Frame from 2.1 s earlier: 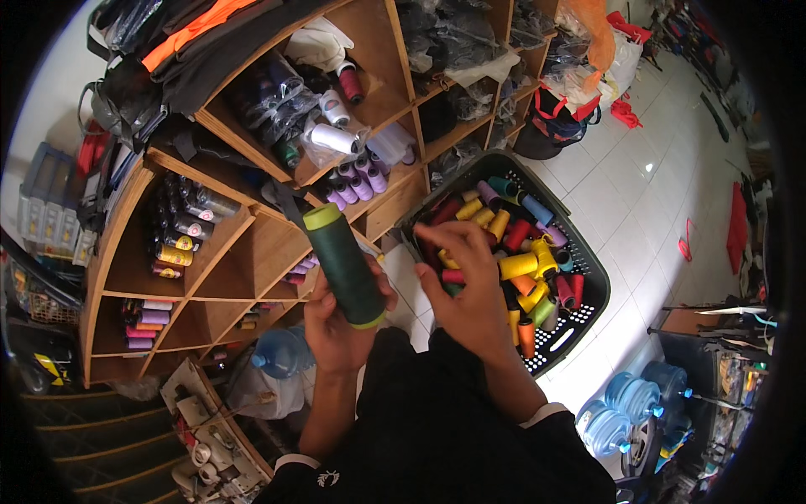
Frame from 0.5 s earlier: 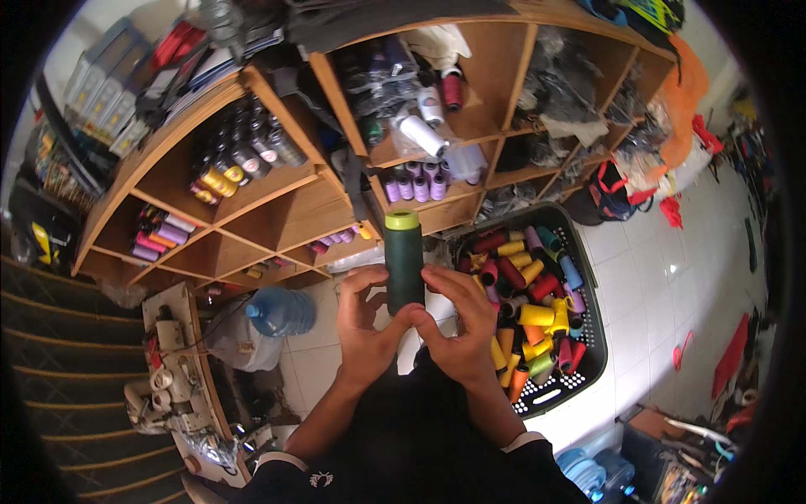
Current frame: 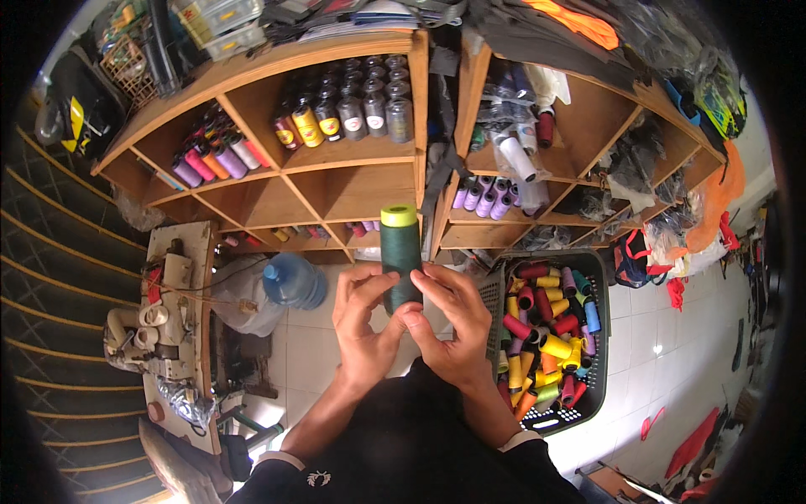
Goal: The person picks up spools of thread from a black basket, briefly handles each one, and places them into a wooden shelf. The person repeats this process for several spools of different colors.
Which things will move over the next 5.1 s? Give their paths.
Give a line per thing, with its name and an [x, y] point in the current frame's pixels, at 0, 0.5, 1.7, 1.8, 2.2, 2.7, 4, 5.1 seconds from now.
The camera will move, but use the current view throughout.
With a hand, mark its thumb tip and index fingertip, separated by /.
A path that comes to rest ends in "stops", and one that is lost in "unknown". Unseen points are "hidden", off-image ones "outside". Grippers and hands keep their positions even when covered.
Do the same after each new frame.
dark green thread spool with lime core: [401, 257] [344, 270] [557, 261] [563, 265] [569, 270] [571, 276] [583, 271] [577, 261]
left hand: [417, 305]/[395, 278] [359, 328]/[329, 289] [544, 307]/[530, 261] [552, 308]/[540, 259] [555, 309]/[549, 266] [557, 310]/[561, 275] [561, 304]/[569, 277] [558, 299]/[567, 272]
right hand: [412, 313]/[416, 273] [366, 328]/[369, 289] [566, 289]/[577, 286] [572, 290]/[580, 287] [579, 296]/[589, 288] [590, 306]/[594, 304] [579, 319]/[592, 291] [569, 313]/[588, 281]

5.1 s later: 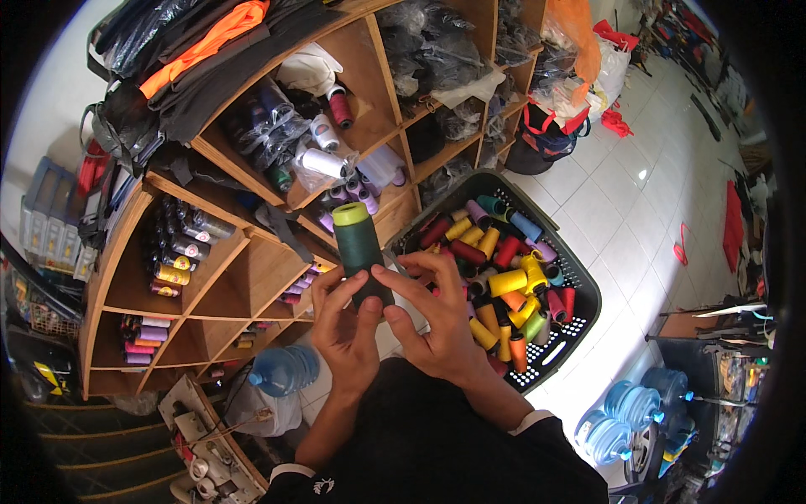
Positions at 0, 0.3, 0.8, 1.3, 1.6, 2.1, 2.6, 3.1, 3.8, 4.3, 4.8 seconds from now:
dark green thread spool with lime core: [361, 255] [360, 259] [352, 258] [345, 258] [354, 256] [352, 261] [355, 265] [270, 337] [190, 435] [158, 424] [134, 395]
left hand: [376, 301]/[359, 274] [372, 297]/[320, 268] [369, 295]/[321, 266] [365, 292]/[321, 266] [374, 294]/[330, 266] [372, 293]/[332, 268] [368, 298]/[335, 264] [296, 358]/[269, 334] [205, 440]/[191, 437] [168, 428]/[161, 428] [141, 399]/[136, 398]
right hand: [390, 311]/[381, 269] [398, 303]/[392, 259] [396, 302]/[392, 255] [389, 300]/[387, 252] [377, 311]/[367, 267] [383, 328]/[379, 269] [386, 305]/[384, 262] [300, 353]/[287, 329] [209, 450]/[189, 434] [171, 434]/[156, 420] [143, 404]/[137, 387]

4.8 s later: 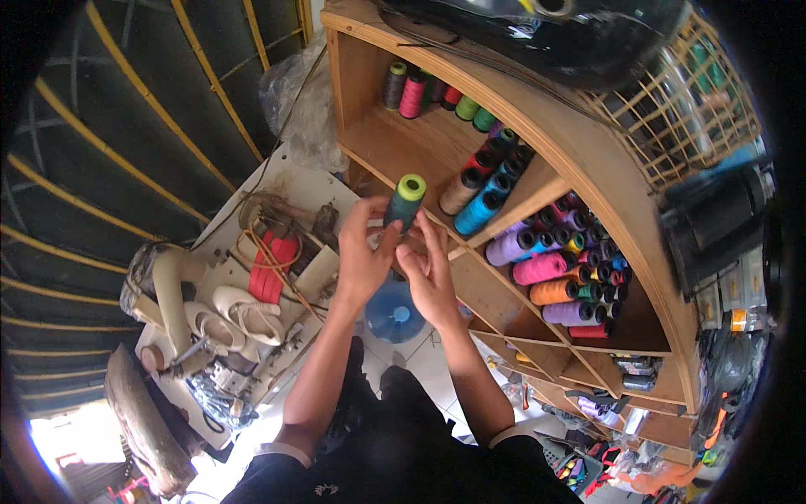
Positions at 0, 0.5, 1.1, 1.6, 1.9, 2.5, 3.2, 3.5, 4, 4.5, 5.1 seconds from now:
dark green thread spool with lime core: [403, 205] [431, 120] [442, 96] [452, 99] [451, 95] [449, 97] hidden hidden hidden hidden hidden
left hand: [397, 225]/[389, 203] [421, 143]/[419, 117] [449, 123]/[437, 99] [448, 130]/[444, 110] [448, 129]/[446, 113] [443, 126]/[447, 114] [423, 139]/[425, 135] [387, 173]/[395, 172] [405, 328]/[397, 331] [399, 369]/[396, 371] [483, 409]/[477, 405]
right hand: [400, 248]/[420, 210] [434, 127]/[446, 130] [434, 85]/[444, 91] [460, 107]/[458, 106] [458, 108]/[458, 104] [459, 105]/[454, 104] [425, 117]/[423, 119] [377, 215]/[398, 193] [422, 429]/[421, 432] [398, 486]/[397, 486] [422, 487]/[426, 487]

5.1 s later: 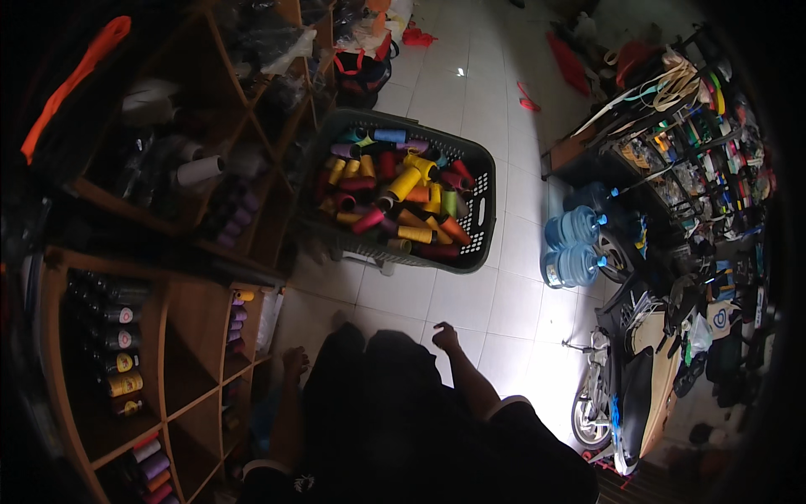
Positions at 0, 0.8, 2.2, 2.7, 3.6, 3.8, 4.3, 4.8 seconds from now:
pink thread spool with black core: [368, 220] [368, 220] [354, 208] [324, 230] [315, 234] [302, 245] [304, 245] [341, 217]
left hand: [303, 347]/[303, 350] [305, 326]/[307, 328] [371, 204]/[358, 192] [334, 222]/[323, 212] [327, 227]/[312, 216] [313, 236]/[298, 226] [315, 235]/[299, 226] [356, 210]/[331, 201]
right hand: [434, 338]/[434, 329] [512, 227]/[519, 221] [401, 197]/[399, 181] [419, 188]/[416, 169] [404, 188]/[401, 186] [417, 197]/[416, 197] [405, 189]/[419, 204] [391, 229]/[377, 182]

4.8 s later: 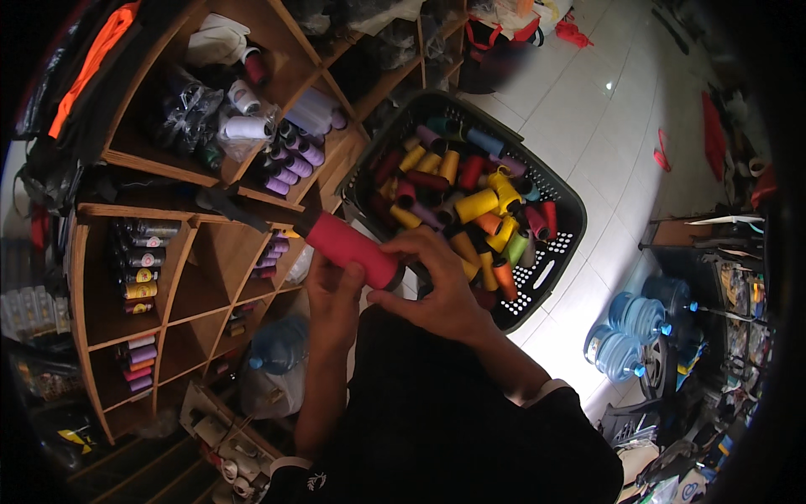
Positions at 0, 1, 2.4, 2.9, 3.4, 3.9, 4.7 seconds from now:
pink thread spool with black core: [350, 249] [361, 244] [394, 226] [386, 226] [384, 264] [372, 278] [304, 281]
left hand: [350, 265]/[344, 230] [361, 261]/[349, 222] [369, 262]/[360, 246] [381, 253]/[374, 236] [365, 263]/[381, 257] [361, 269]/[357, 267] [315, 302]/[299, 271]
right hand: [379, 303]/[387, 244] [393, 288]/[403, 253] [441, 239]/[416, 229] [436, 237]/[415, 231] [428, 264]/[404, 244] [406, 304]/[394, 264] [331, 316]/[326, 277]

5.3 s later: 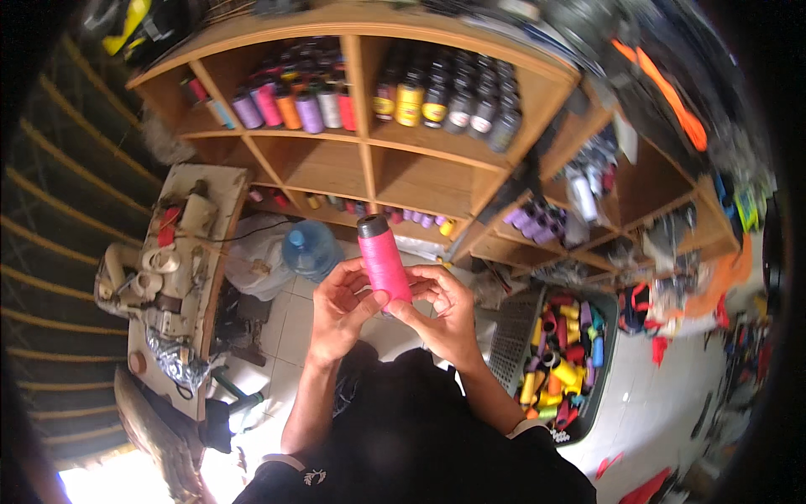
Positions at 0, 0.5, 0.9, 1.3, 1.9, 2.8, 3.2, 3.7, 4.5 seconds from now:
pink thread spool with black core: [383, 261] [241, 254] [211, 204] [182, 152] [211, 89] [220, 86] [221, 86] [221, 86] hidden
left hand: [387, 296]/[377, 262] [245, 277]/[231, 251] [209, 220]/[200, 206] [181, 160]/[176, 155] [210, 105]/[207, 90] [220, 97]/[218, 90] [217, 99]/[216, 91] [220, 176]/[224, 178] [310, 296]/[308, 297]
right hand: [394, 306]/[404, 272] [250, 268]/[253, 249] [217, 215]/[219, 199] [176, 169]/[186, 146] [206, 84]/[218, 85] [216, 77]/[226, 82] [218, 80]/[229, 83] [223, 189]/[230, 182] [391, 415]/[385, 418]

